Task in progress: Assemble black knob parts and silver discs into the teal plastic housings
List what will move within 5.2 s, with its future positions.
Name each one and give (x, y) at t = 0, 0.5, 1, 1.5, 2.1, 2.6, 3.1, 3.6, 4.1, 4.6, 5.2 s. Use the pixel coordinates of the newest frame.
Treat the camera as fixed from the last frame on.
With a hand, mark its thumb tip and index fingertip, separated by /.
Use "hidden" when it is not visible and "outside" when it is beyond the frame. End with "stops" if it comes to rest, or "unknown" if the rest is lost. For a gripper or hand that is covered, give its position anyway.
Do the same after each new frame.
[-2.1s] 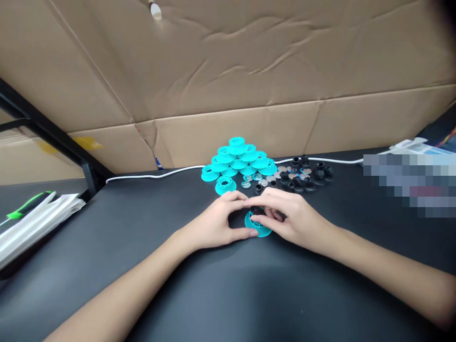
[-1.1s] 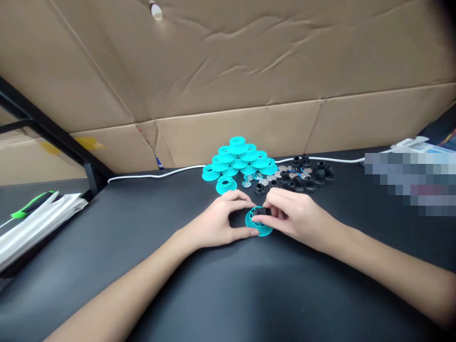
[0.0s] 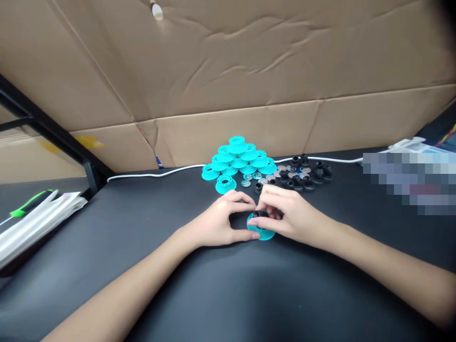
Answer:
teal plastic housing: (261, 227) (262, 226) (262, 227) (262, 227) (258, 228) (261, 228) (261, 227) (259, 228) (259, 230) (260, 231) (241, 217)
black knob part: (260, 216) (264, 216) (265, 215) (267, 220) (256, 217) (262, 217) (264, 219) (262, 219) (262, 225) (260, 225) (239, 210)
left hand: (261, 240)/(265, 217) (261, 241)/(265, 220) (261, 241)/(266, 217) (260, 242)/(265, 218) (260, 242)/(265, 218) (261, 241)/(264, 221) (259, 242)/(266, 216) (261, 242)/(264, 221) (258, 244)/(263, 220) (258, 245)/(265, 222) (238, 230)/(246, 205)
right hand: (251, 223)/(264, 220) (253, 213)/(253, 219) (256, 219)/(268, 219) (268, 230)/(261, 221) (255, 226)/(264, 224) (253, 217)/(255, 219) (261, 215)/(264, 215) (257, 224)/(266, 225) (267, 235)/(258, 227) (257, 235)/(265, 231) (260, 226)/(249, 207)

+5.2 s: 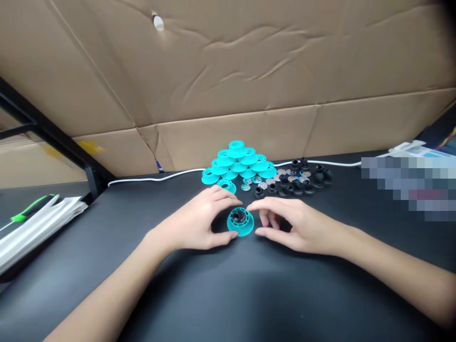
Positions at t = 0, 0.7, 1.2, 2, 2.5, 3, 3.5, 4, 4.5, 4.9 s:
teal plastic housing: (240, 222) (196, 194) (197, 187) (191, 180) stops
black knob part: (239, 217) hidden hidden (188, 174) stops
teal plastic housing: (227, 186) (227, 186) (227, 186) (233, 196) (249, 224) (250, 234) (257, 231) stops
silver disc: (245, 187) (245, 187) (245, 187) (245, 187) (245, 187) (245, 196) (240, 204) (247, 203) (253, 208) (255, 207)
left hand: (238, 235)/(246, 210) (196, 193)/(199, 190) (200, 199)/(198, 187) (228, 205)/(240, 199) (241, 213)/(253, 201) (240, 211)/(251, 198) (240, 208)/(250, 203) (246, 205)/(248, 196) (256, 215)/(255, 200) (256, 213)/(253, 206)
right hand: (260, 232)/(248, 213) (264, 210)/(260, 210) (265, 213)/(262, 216) (266, 211)/(262, 214) (270, 203)/(254, 194) (260, 233)/(255, 236) (263, 213)/(265, 218) (262, 210)/(257, 205) (257, 210)/(255, 205) (256, 209)/(258, 207)

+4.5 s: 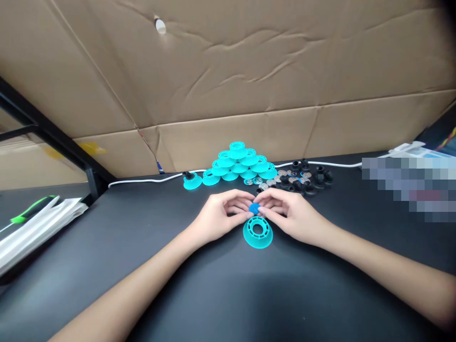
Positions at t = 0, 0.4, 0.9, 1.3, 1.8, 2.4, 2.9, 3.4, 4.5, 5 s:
silver disc: (254, 209) (256, 208) (256, 208) (256, 207) (252, 209) (260, 223) (257, 227) stops
left hand: (257, 216)/(255, 201) (257, 214)/(254, 207) (257, 214)/(254, 207) (250, 206)/(252, 204) (254, 209)/(249, 203) (255, 251)/(259, 223) stops
right hand: (258, 211)/(255, 206) (257, 211)/(259, 208) (259, 209)/(261, 204) (260, 208)/(262, 207) (265, 210)/(253, 211) (270, 225)/(263, 229) (268, 226)/(262, 237) (270, 227)/(262, 236) (267, 239)/(263, 242) (264, 235)/(260, 235)

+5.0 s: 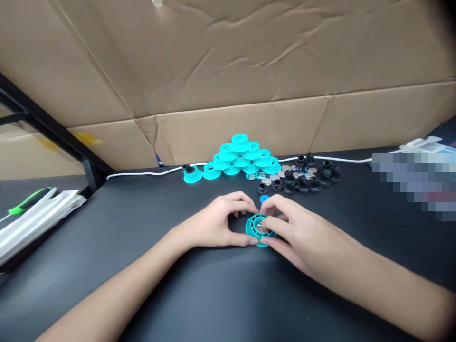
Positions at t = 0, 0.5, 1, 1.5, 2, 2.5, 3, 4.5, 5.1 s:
left hand: (258, 247)/(264, 221) (258, 245)/(263, 220) (259, 239)/(262, 215) (259, 241)/(258, 217) (260, 239)/(258, 216) (259, 236)/(259, 211) (257, 236)/(259, 215) (248, 241)/(251, 218) (245, 249)/(252, 222)
right hand: (268, 233)/(264, 232) (265, 234)/(261, 232) (265, 235)/(259, 216) (267, 235)/(259, 226) (266, 231)/(261, 231) (270, 228)/(264, 226) (268, 230)/(262, 229) (270, 244)/(254, 232) (270, 238)/(251, 235)

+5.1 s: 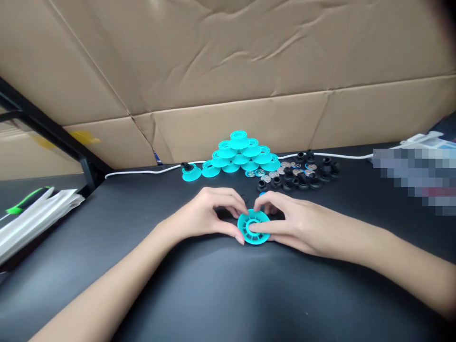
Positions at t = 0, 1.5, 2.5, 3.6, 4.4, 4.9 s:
teal plastic housing: (254, 227) (263, 204) (265, 218) stops
silver disc: (253, 228) (255, 229) (249, 232) (250, 235) (251, 237) (252, 239)
left hand: (244, 247)/(250, 220) (253, 205)/(255, 204) (237, 201)/(242, 200) stops
right hand: (269, 235)/(250, 232) (266, 219)/(260, 200) (270, 235)/(251, 230) (256, 239)/(252, 234) (255, 240)/(252, 235) (257, 239)/(258, 236)

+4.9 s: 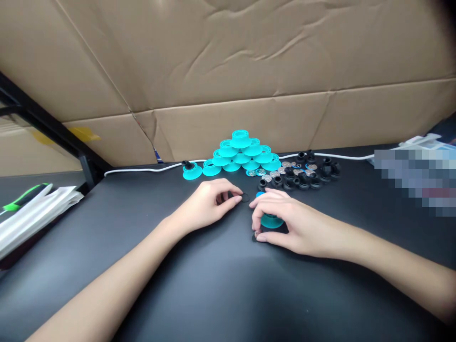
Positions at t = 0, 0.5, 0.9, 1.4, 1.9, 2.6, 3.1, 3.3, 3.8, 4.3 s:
teal plastic housing: (270, 217) (270, 217) (254, 218) (255, 219) (257, 220) stops
silver disc: (255, 237) (269, 200) (261, 199) (259, 210) (260, 215) stops
left hand: (240, 199)/(243, 196) (250, 217)/(250, 203) (254, 230)/(255, 209) (254, 232)/(257, 210) (255, 232)/(259, 211) (255, 233)/(259, 212) (256, 234)/(260, 212) (255, 233)/(260, 212) (255, 233)/(259, 211) (254, 231)/(256, 215)
right hand: (259, 237)/(260, 234) (271, 202)/(275, 202) (262, 202)/(268, 200) (268, 213)/(266, 217) (270, 218)/(263, 223) (272, 219)/(264, 225) (273, 221)/(268, 226) (273, 222)/(267, 228) (273, 226)/(265, 231) (268, 230)/(260, 229)

